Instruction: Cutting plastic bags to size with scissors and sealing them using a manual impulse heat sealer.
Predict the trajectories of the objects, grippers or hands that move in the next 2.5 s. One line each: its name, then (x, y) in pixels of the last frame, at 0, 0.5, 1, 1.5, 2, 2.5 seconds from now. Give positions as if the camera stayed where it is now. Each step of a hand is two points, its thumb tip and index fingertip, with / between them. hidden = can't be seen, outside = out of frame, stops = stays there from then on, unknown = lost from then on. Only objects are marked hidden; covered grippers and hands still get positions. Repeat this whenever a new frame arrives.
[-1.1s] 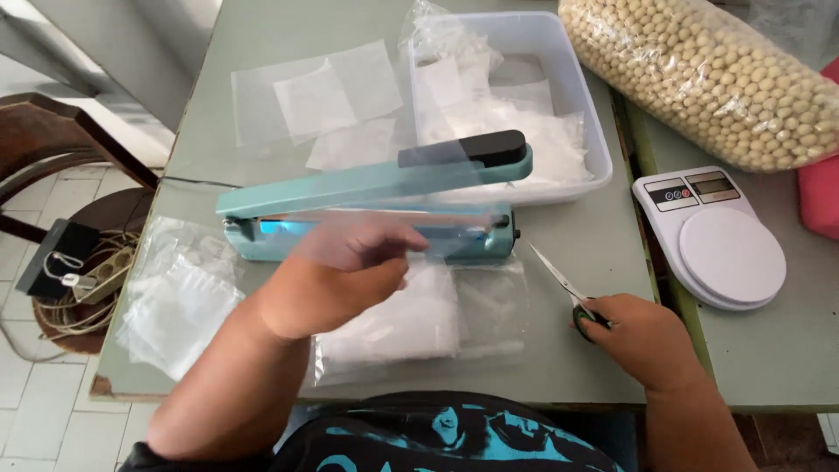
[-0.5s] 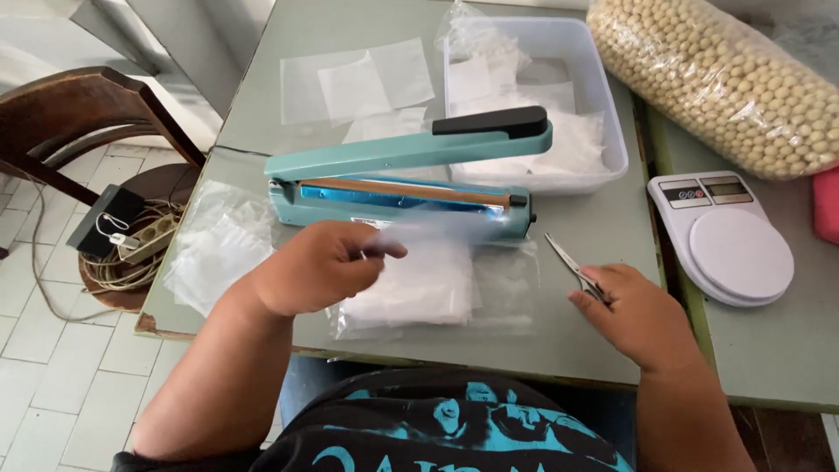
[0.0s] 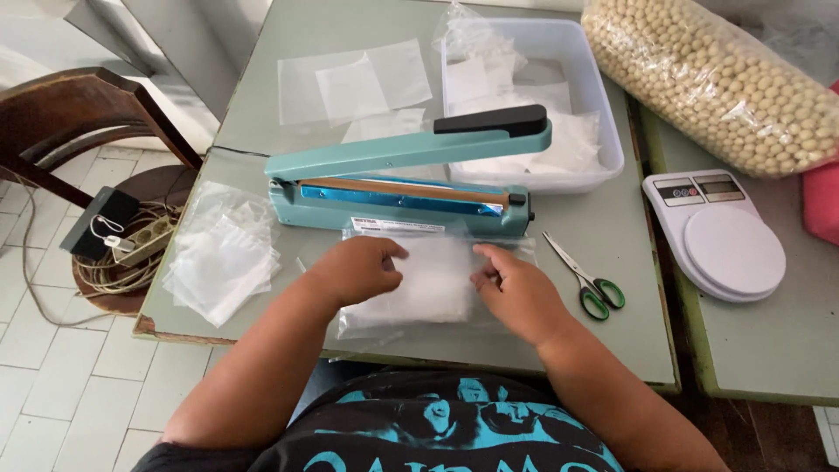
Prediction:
clear plastic bag: (426, 266) (420, 267) (424, 260) (446, 248) (446, 273) (433, 282)
left hand: (393, 278)/(403, 259) (392, 288)/(379, 239) (375, 258)/(386, 258) (384, 271)/(382, 251) (421, 344)/(400, 263) (419, 327)/(409, 287)
right hand: (476, 279)/(479, 249) (454, 265)/(471, 258) (469, 254)/(467, 254) (489, 247)/(487, 253) (496, 268)/(496, 272) (490, 276)/(494, 263)

